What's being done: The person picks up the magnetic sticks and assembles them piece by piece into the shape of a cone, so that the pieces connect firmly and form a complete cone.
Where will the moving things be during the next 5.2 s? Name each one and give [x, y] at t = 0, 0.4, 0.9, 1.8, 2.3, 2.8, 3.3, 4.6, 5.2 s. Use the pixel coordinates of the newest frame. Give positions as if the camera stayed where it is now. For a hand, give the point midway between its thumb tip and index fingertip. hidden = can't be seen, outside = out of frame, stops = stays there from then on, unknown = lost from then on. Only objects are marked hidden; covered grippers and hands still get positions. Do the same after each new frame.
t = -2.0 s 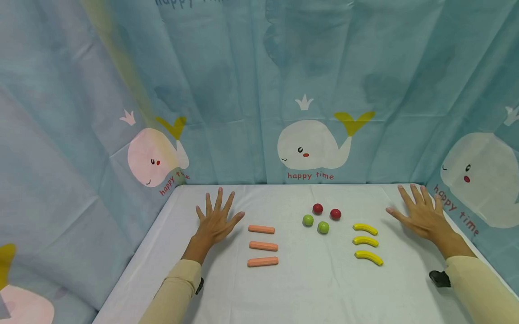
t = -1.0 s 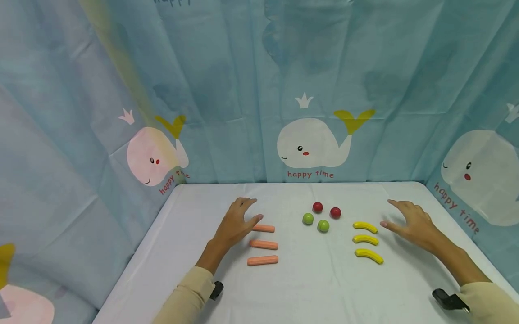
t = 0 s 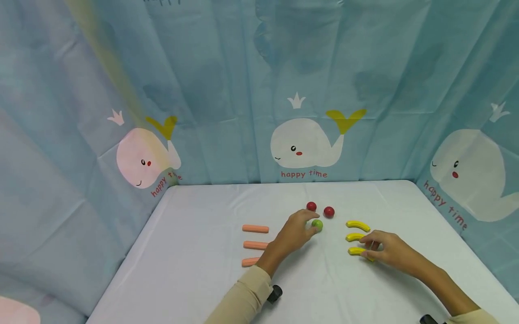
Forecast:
green magnetic ball: [317, 225] [317, 226] [315, 229] [309, 239] [307, 251] [309, 253] [311, 254] [313, 256] [315, 256]
curved yellow magnetic stick: [362, 252] [363, 252] [363, 253] [355, 248] [340, 246] [330, 250] [328, 252] [325, 275] [323, 275]
left hand: [316, 224] [318, 228] [315, 232] [308, 241] [306, 254] [309, 256] [311, 258] [310, 257] [312, 278]
right hand: [357, 253] [358, 257] [358, 258] [351, 253] [335, 251] [326, 256] [325, 257] [320, 268] [313, 259]

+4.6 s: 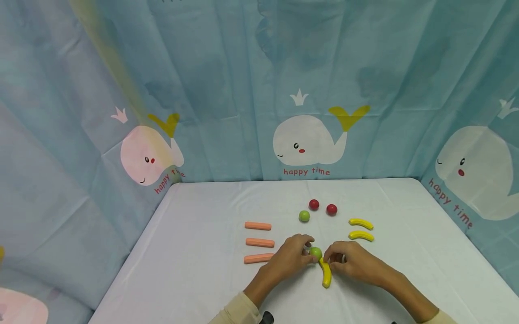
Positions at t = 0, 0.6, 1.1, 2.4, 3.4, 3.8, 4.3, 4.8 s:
green magnetic ball: [315, 254] [317, 254] [323, 258] [324, 266] stops
curved yellow magnetic stick: [327, 273] [325, 273] [315, 269] hidden hidden hidden hidden hidden
curved yellow magnetic stick: [362, 235] [362, 235] [362, 235] [358, 234] [353, 244] [342, 249] [335, 254] [337, 256]
left hand: [312, 255] [314, 276] [312, 275] [321, 268] [323, 270] stops
right hand: [322, 265] [314, 257] [319, 262] [355, 238] [349, 242] [338, 246] [331, 249] [332, 252]

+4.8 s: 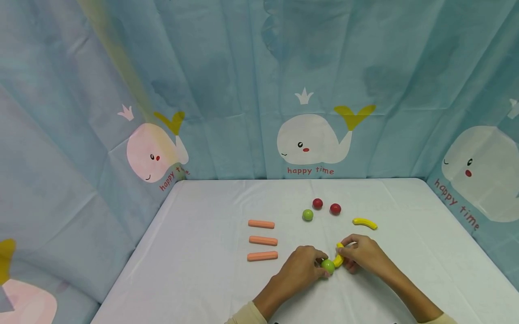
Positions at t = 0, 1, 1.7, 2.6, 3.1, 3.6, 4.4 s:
curved yellow magnetic stick: hidden hidden [329, 281] [358, 279] stops
curved yellow magnetic stick: [340, 256] [340, 254] [336, 248] stops
left hand: [326, 272] [325, 271] [313, 265] [300, 214] [305, 213] [306, 215] [306, 219]

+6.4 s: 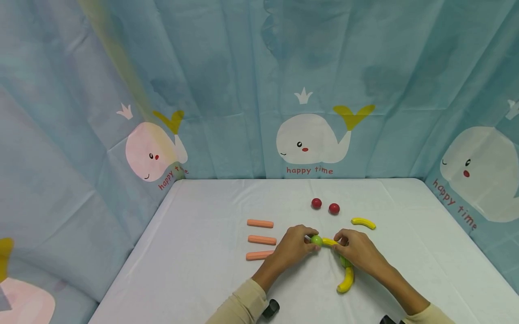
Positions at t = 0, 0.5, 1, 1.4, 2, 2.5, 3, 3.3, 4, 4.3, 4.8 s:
green magnetic ball: [345, 262] [343, 264] [333, 268] [329, 268] [321, 268] [314, 269] [314, 269] hidden hidden hidden hidden
green magnetic ball: [316, 240] [318, 242] [322, 238] [324, 238] [327, 241] [332, 249] [334, 253] stops
curved yellow magnetic stick: [348, 281] [342, 286] [325, 283] hidden hidden hidden hidden [287, 258] [290, 263] stops
curved yellow magnetic stick: [332, 243] [332, 246] [333, 249] [334, 252] [332, 259] [329, 267] [330, 271] [333, 267] [333, 271] stops
curved yellow magnetic stick: [364, 221] [364, 221] [364, 221] [364, 221] [361, 221] [362, 221] [363, 226] [362, 230] [353, 233] [350, 234] [343, 234]
left hand: [315, 244] [317, 248] [334, 267] [330, 272] [323, 273] [316, 276] [318, 279] [326, 266] [334, 260] stops
right hand: [330, 248] [330, 250] [330, 249] [333, 245] [356, 226] [360, 224] [361, 227] [360, 230] [350, 236] [348, 235] [338, 235]

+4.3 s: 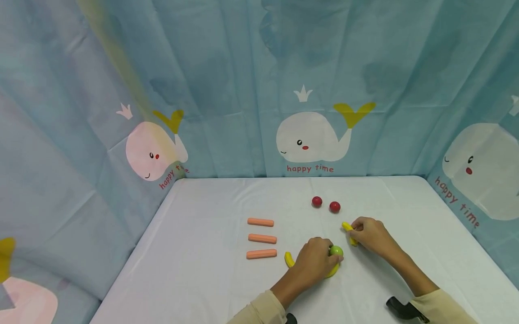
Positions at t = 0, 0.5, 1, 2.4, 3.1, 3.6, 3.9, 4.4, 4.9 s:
green magnetic ball: [336, 252] [338, 252] [338, 253] [339, 255] [343, 256] [344, 258] [346, 262] [348, 266] [348, 268]
curved yellow magnetic stick: [290, 262] [291, 262] [291, 262] [303, 263] [302, 255] [307, 250] [311, 245] [314, 245] [315, 245]
curved yellow magnetic stick: [350, 232] [343, 233] [340, 235] [335, 237] [332, 240] [336, 242] [339, 244] [342, 247] [344, 249]
left hand: [335, 257] [336, 257] [337, 259] [310, 269] [307, 266] [312, 265] [312, 260] [315, 257] [324, 214]
right hand: [348, 234] [338, 233] [335, 235] [332, 240] [330, 247] [332, 253] [333, 257] [337, 261] [337, 262]

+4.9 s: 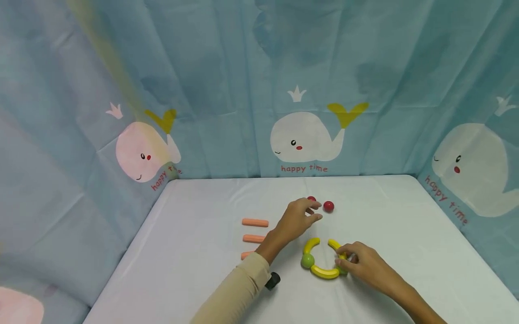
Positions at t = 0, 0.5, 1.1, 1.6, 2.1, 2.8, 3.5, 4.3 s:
red magnetic ball: [328, 206] [329, 206] [327, 207] [325, 211] [326, 215] [326, 231] [326, 233] [326, 235]
left hand: [318, 214] [328, 207] [327, 210] [324, 212] [323, 217] [324, 234] [322, 236] [321, 239]
right hand: [331, 261] [331, 261] [331, 261] [330, 261] [332, 251] [332, 251] [335, 249] [331, 246]

